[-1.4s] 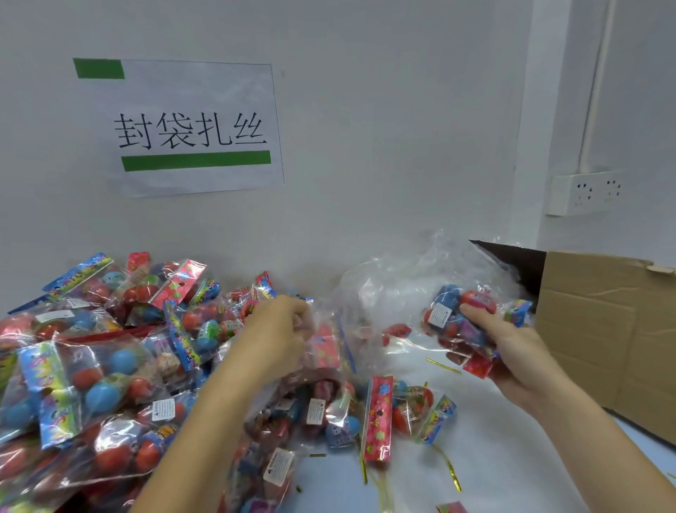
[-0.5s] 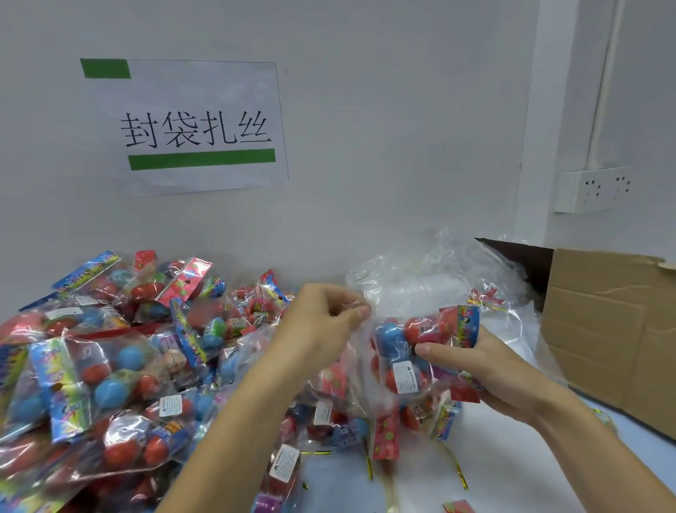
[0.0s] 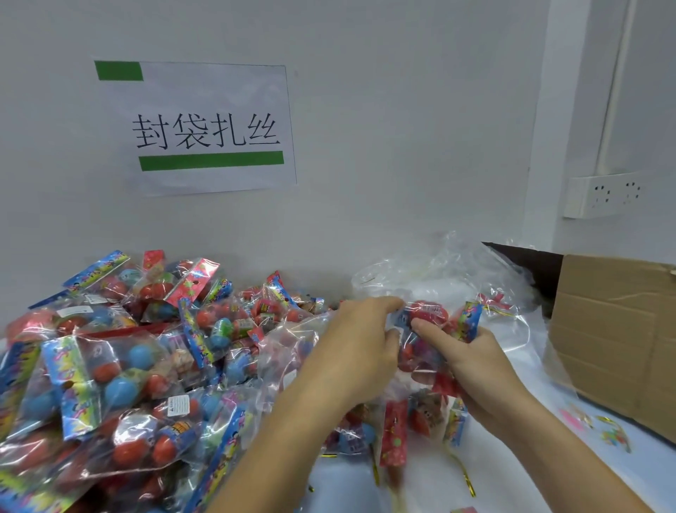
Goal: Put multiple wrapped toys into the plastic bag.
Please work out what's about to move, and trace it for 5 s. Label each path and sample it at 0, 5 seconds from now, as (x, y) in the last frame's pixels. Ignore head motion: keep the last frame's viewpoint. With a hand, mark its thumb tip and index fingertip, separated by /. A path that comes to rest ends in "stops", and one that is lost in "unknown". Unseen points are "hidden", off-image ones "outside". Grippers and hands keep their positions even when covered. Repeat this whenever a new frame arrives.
clear plastic bag: (306, 370) (400, 391)
left hand: (394, 320)/(412, 303) (366, 323)/(374, 322)

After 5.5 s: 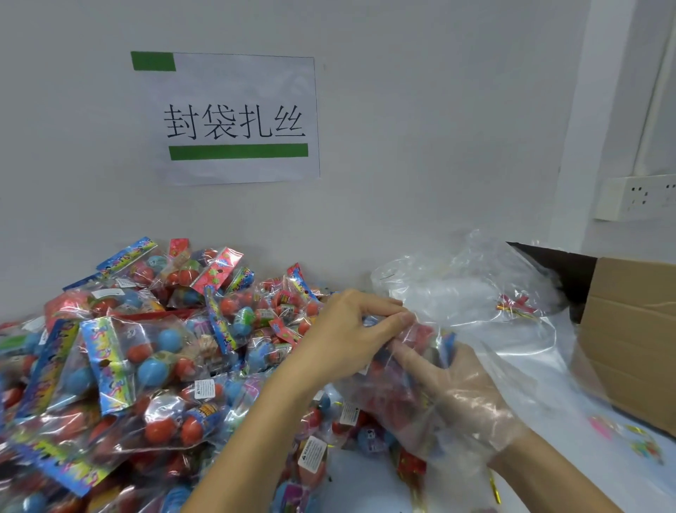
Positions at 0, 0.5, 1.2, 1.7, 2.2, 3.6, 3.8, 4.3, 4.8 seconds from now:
clear plastic bag: (423, 391) (433, 387) (424, 373) (417, 348) (382, 334) (347, 319) (351, 325) (352, 315) (351, 324)
bunch of wrapped toy egg packets: hidden (414, 366) (400, 352) (395, 342) (375, 347) (350, 342) (353, 350) (354, 334) (351, 345)
left hand: (409, 315)/(416, 317) (388, 299)/(391, 270) (383, 315)/(390, 297) (411, 347)/(420, 272) (383, 282)/(389, 269) (299, 261)/(294, 273) (308, 266)/(306, 276) (294, 256)/(297, 265) (298, 257)/(305, 265)

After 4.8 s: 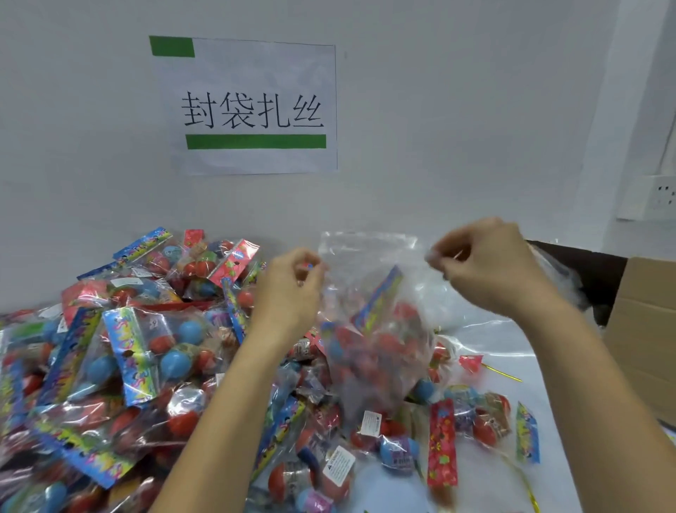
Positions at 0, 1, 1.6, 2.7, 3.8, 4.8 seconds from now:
clear plastic bag: (375, 319) (370, 320) (393, 315) (393, 345) (388, 351) (389, 354)
bunch of wrapped toy egg packets: (375, 341) (370, 352) (385, 355) (389, 361) (384, 363) (384, 369)
left hand: (321, 250)/(328, 257) (322, 245)/(322, 252) (351, 335)/(339, 337) (350, 340)/(343, 338) (349, 337)/(351, 337) (343, 340)/(347, 334)
right hand: (435, 246)/(426, 251) (413, 260)/(413, 258) (435, 216)/(410, 234) (452, 311)/(443, 327) (409, 329)/(425, 338) (414, 319)/(429, 315)

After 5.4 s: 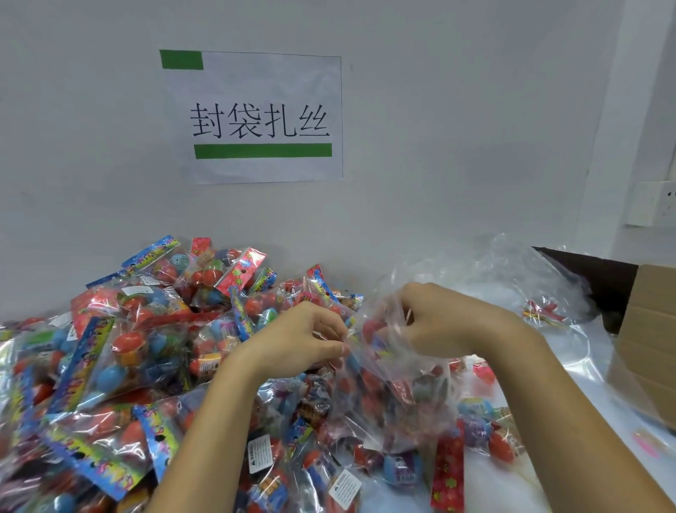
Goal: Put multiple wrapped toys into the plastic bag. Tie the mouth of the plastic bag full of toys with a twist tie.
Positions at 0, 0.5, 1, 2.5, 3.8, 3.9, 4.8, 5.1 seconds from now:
clear plastic bag: (395, 365) (399, 354) (393, 324) (364, 340) (353, 346) (355, 343) (362, 352) (365, 352)
bunch of wrapped toy egg packets: (393, 379) (396, 378) (392, 360) (366, 375) (355, 372) (356, 372) (358, 383) (363, 386)
left hand: (350, 349)/(353, 352) (372, 332)/(356, 276) (326, 222)/(326, 236) (374, 316)/(369, 302) (372, 281)/(372, 299) (362, 278)/(367, 302) (360, 271)/(382, 292) (368, 277)/(384, 313)
right hand: (392, 325)/(385, 344) (429, 294)/(444, 274) (473, 241)/(455, 227) (400, 289)/(398, 290) (358, 289)/(380, 299) (365, 276)/(376, 288) (381, 254)/(387, 274) (397, 256)/(394, 254)

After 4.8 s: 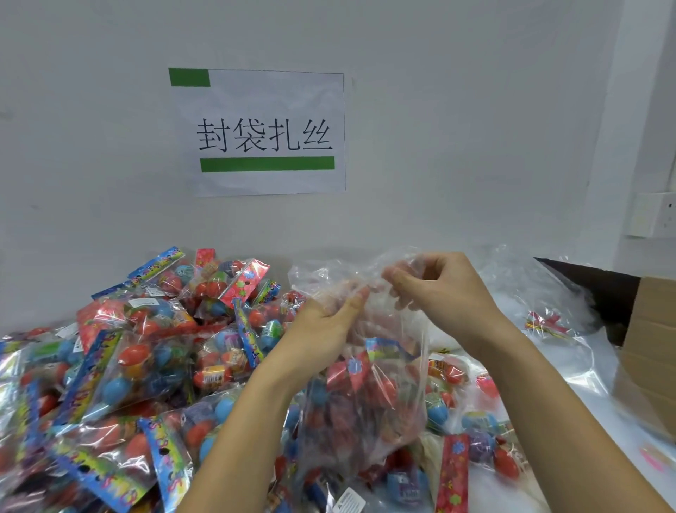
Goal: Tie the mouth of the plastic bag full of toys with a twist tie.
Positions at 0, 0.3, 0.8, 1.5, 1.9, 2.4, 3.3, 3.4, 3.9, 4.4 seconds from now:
clear plastic bag: (364, 365) (368, 365) (379, 380) (397, 393) (398, 379) (397, 374) (409, 377) (409, 376) (422, 380) (394, 361)
bunch of wrapped toy egg packets: (361, 397) (366, 399) (376, 406) (390, 426) (398, 400) (397, 395) (409, 396) (408, 395) (422, 396) (393, 376)
left hand: (363, 284)/(384, 305) (370, 290)/(387, 326) (399, 303)/(385, 336) (457, 351)/(452, 344) (400, 329)/(407, 341) (390, 309)/(424, 328) (421, 324)/(427, 332) (414, 329)/(425, 335) (402, 320)/(418, 329) (384, 292)/(406, 309)
right hand: (383, 267)/(389, 287) (399, 269)/(396, 267) (370, 285)/(368, 280) (385, 260)/(393, 273) (392, 249)/(396, 264) (384, 335)/(360, 304) (393, 259)/(397, 276) (394, 261)/(398, 275) (402, 253)/(405, 272) (392, 251)/(391, 277)

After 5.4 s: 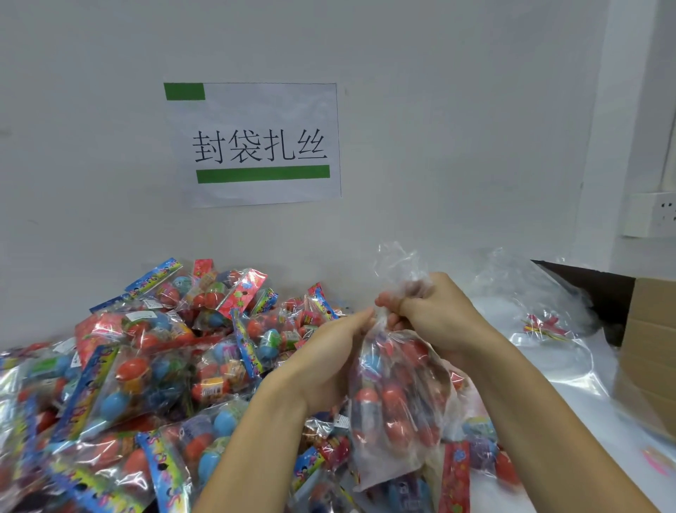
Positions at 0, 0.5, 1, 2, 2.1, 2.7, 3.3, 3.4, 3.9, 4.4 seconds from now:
clear plastic bag: (399, 381) (385, 376) (372, 370) (369, 364) (360, 363) (381, 361) (376, 354) (378, 359) (388, 359) (405, 353)
bunch of wrapped toy egg packets: (399, 397) (384, 392) (366, 391) (368, 385) (360, 386) (380, 382) (373, 370) (376, 375) (385, 377) (400, 366)
left hand: (381, 307)/(410, 325) (394, 312)/(405, 332) (354, 320)/(367, 341) (372, 305)/(388, 315) (365, 305)/(385, 319) (377, 317)/(393, 321) (368, 301)/(370, 306) (374, 300)/(370, 310) (369, 304)/(375, 307) (387, 302)/(362, 278)
right hand: (382, 301)/(380, 315) (382, 296)/(378, 317) (346, 302)/(362, 325) (371, 302)/(373, 303) (371, 304)/(372, 307) (373, 302)/(374, 302) (361, 279)/(355, 308) (346, 305)/(353, 319) (353, 307)/(364, 322) (394, 281)/(407, 302)

